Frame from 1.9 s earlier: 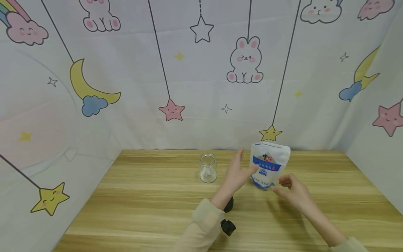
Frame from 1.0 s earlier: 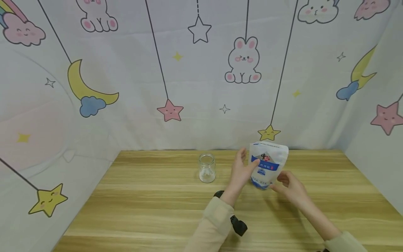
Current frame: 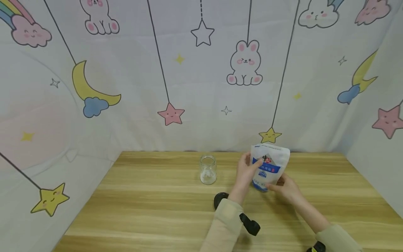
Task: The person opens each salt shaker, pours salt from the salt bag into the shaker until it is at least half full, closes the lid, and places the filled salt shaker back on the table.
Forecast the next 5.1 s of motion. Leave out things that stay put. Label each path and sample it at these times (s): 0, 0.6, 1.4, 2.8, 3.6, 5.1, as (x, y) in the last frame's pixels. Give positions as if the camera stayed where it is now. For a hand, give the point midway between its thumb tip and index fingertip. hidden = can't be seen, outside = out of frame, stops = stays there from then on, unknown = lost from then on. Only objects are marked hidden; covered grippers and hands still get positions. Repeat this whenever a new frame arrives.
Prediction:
white and blue salt bag: (268, 167) (268, 168) (268, 168) (262, 163) (255, 159) (245, 156)
left hand: (253, 155) (254, 159) (252, 159) (245, 157) (237, 156) (227, 158)
right hand: (264, 177) (261, 179) (261, 181) (257, 176) (255, 175) (254, 170)

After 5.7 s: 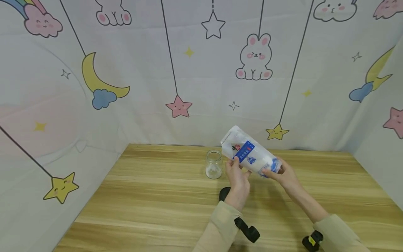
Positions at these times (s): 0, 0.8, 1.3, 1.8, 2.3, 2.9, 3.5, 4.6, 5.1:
white and blue salt bag: (250, 153) (248, 151) (247, 150) (246, 149) (245, 148) (244, 147) (243, 147) (241, 145) (239, 144)
right hand: (260, 164) (259, 161) (258, 159) (258, 158) (257, 154) (256, 151) (256, 148) (253, 143) (251, 142)

